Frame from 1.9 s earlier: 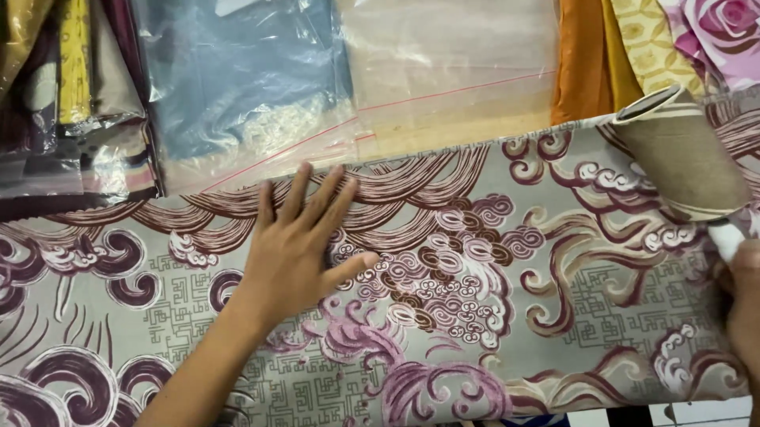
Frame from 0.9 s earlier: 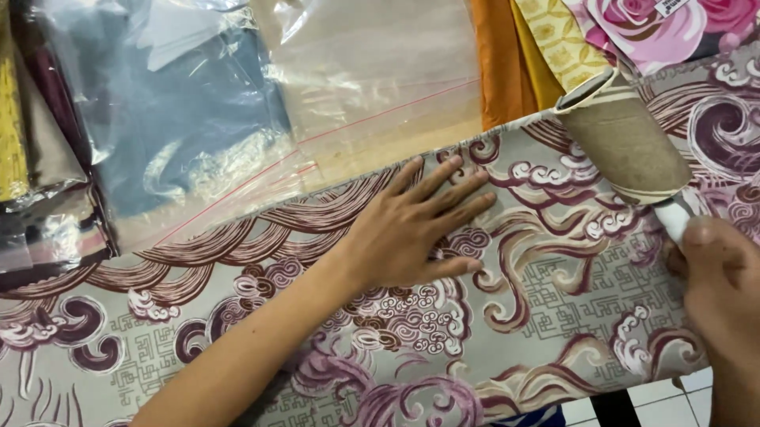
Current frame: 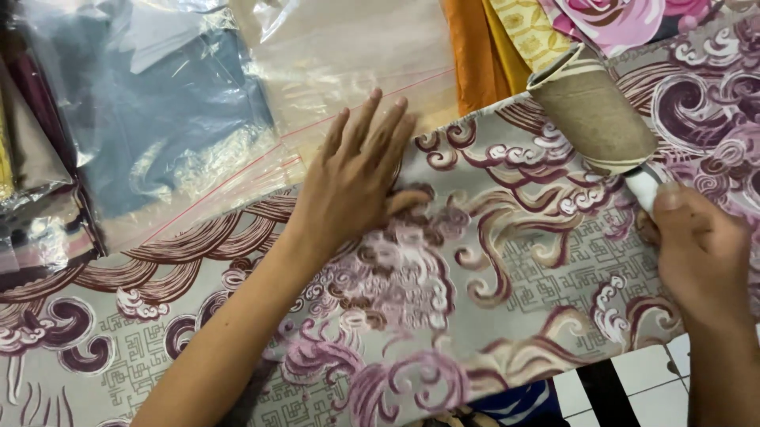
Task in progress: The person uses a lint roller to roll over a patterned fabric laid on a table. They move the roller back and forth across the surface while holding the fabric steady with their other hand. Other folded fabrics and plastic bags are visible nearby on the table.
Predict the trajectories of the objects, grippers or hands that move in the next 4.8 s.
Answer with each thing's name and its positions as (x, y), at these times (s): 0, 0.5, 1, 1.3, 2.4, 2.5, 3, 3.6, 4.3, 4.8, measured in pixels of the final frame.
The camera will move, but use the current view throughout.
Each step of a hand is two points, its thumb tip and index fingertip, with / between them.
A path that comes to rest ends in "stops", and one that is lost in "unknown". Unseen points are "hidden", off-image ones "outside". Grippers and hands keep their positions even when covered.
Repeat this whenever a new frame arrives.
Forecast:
lint roller with white handle: (600, 121) (600, 124) (598, 123) (597, 121) outside outside outside outside outside outside
left hand: (439, 207)/(420, 115) (480, 285)/(506, 214) (454, 257)/(457, 160) (498, 270)/(525, 215) (738, 168)/outside (758, 147)/outside (749, 144)/outside (749, 141)/(757, 50) outside outside
right hand: (667, 192)/(661, 236) (667, 195)/(646, 213) (668, 191)/(642, 215) (667, 190)/(648, 222) outside outside outside outside outside outside

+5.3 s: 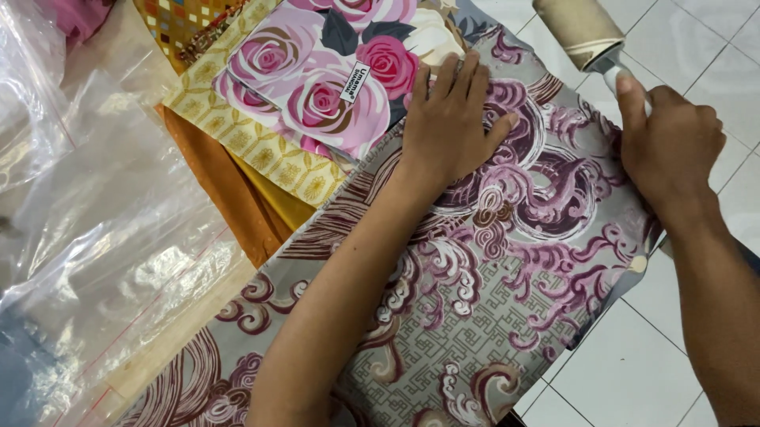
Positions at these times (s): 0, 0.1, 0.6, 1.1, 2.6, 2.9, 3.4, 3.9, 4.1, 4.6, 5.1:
lint roller with white handle: (584, 33) (561, 41) (576, 36) (569, 59) (547, 72) (552, 102) (573, 125) (608, 114) (636, 105) (589, 184) (629, 147)
left hand: (516, 114)/(483, 65) (516, 114)/(482, 65) (514, 116)/(479, 67) (515, 116)/(479, 68) (517, 118)/(478, 68) (508, 116)/(480, 68) (496, 113)/(482, 64) (488, 108)/(483, 64) stops
right hand: (622, 82)/(644, 121) (604, 94)/(633, 130) (615, 80)/(638, 123) (610, 98)/(637, 139) (596, 124)/(617, 166) (600, 152)/(619, 175) (631, 188)/(636, 199) (646, 167)/(659, 193) (680, 154)/(696, 200) (651, 236)/(672, 273) (678, 202)/(701, 260)

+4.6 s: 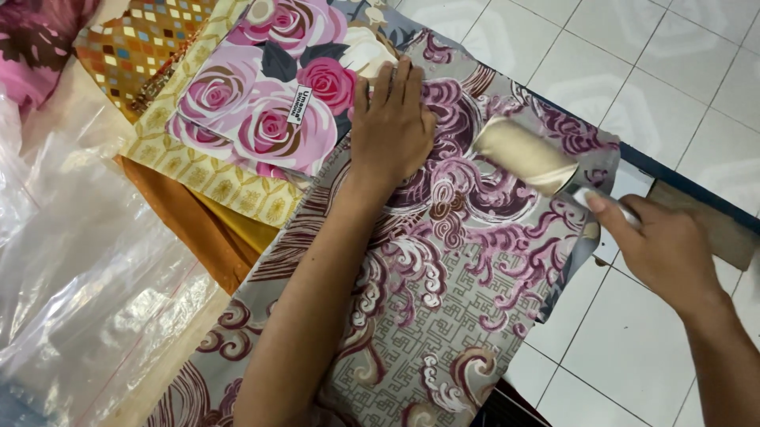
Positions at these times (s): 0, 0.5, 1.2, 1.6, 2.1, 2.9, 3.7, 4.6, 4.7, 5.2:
lint roller with white handle: (534, 163) (566, 122) (446, 58) (462, 78) (500, 39) (459, 63) (502, 38) (452, 62) (472, 50) (460, 56)
left hand: (428, 108)/(416, 68) (426, 107)/(416, 67) (427, 106)/(394, 63) (432, 106)/(391, 62) (434, 108)/(388, 61) (436, 108)/(389, 62) (410, 87)/(390, 73) (380, 95)/(391, 82) stops
right hand: (596, 202)/(623, 233) (617, 166)/(650, 216) (505, 106)/(518, 119) (523, 87)/(529, 130) (539, 76)/(543, 106) (497, 106)/(526, 116) (558, 72)/(562, 116) (496, 108)/(499, 94) (510, 95)/(509, 84) (505, 97)/(507, 85)

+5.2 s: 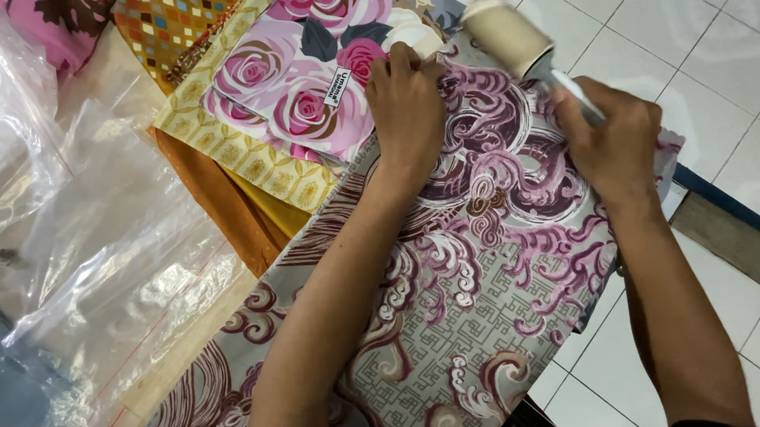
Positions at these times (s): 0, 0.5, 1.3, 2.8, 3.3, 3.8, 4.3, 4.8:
lint roller with white handle: (514, 43) (515, 92) (549, 68) (657, 173) (641, 184) (664, 158) (661, 136) (655, 102)
left hand: (423, 82)/(440, 69) (425, 85)/(437, 67) (482, 99)/(485, 82) (639, 312)/(641, 222) (640, 311)/(640, 223) (645, 304)/(637, 222) (640, 305)/(635, 225) (634, 311)/(637, 228)
right hand: (559, 90)/(563, 76) (579, 126)/(591, 110) (611, 107)/(630, 139) (736, 218)/(722, 282) (725, 231)/(726, 280) (746, 215)/(735, 254) (741, 191)/(731, 236) (718, 160)/(710, 188)

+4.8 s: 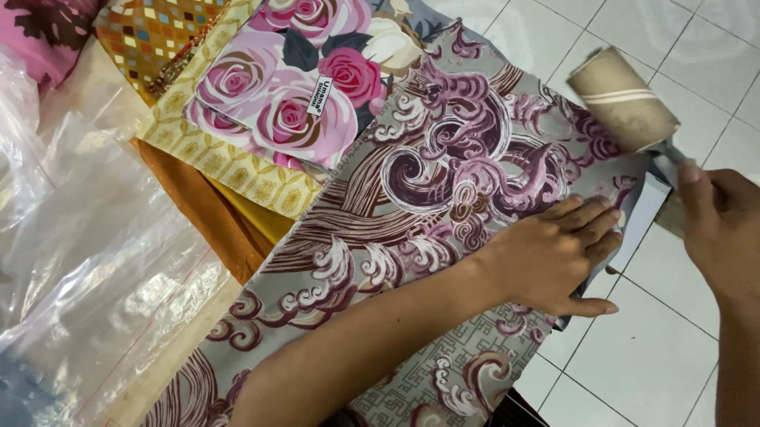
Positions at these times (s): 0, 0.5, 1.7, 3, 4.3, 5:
lint roller with white handle: (629, 108) (535, 90) (483, 101) (472, 96) (531, 100) (582, 104)
left hand: (614, 312)/(614, 231) (617, 307)/(623, 231) (468, 205)/(439, 138) (467, 204)/(439, 139) (467, 205)/(414, 132) (466, 207)/(417, 130)
right hand: (690, 163)/(685, 190) (589, 129)/(611, 136) (556, 125)/(563, 114) (548, 115)/(553, 114) (608, 158)/(620, 187) (668, 172)/(657, 207)

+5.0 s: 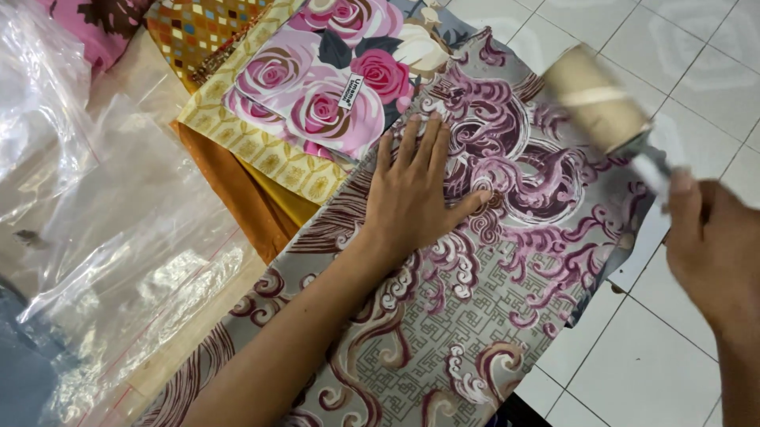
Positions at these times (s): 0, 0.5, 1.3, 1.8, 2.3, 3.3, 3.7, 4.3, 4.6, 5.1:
lint roller with white handle: (603, 109) (583, 156) (573, 172) (590, 223) (623, 140) (656, 144) (642, 241) (604, 289) (679, 188) (636, 187)
left hand: (489, 199)/(445, 124) (490, 200)/(446, 126) (493, 240)/(457, 130) (493, 240)/(458, 126) (495, 242)/(462, 123) (569, 365)/(584, 287) (566, 360)/(586, 317) (569, 332)/(545, 214) stops
right hand: (686, 175)/(673, 211) (656, 218)/(660, 244) (652, 215)/(659, 241) (689, 238)/(690, 270) (709, 171)/(693, 208) (742, 182)/(727, 219) (743, 282)/(728, 301) (722, 313)/(704, 324) outside/(739, 290) (727, 228)/(714, 273)

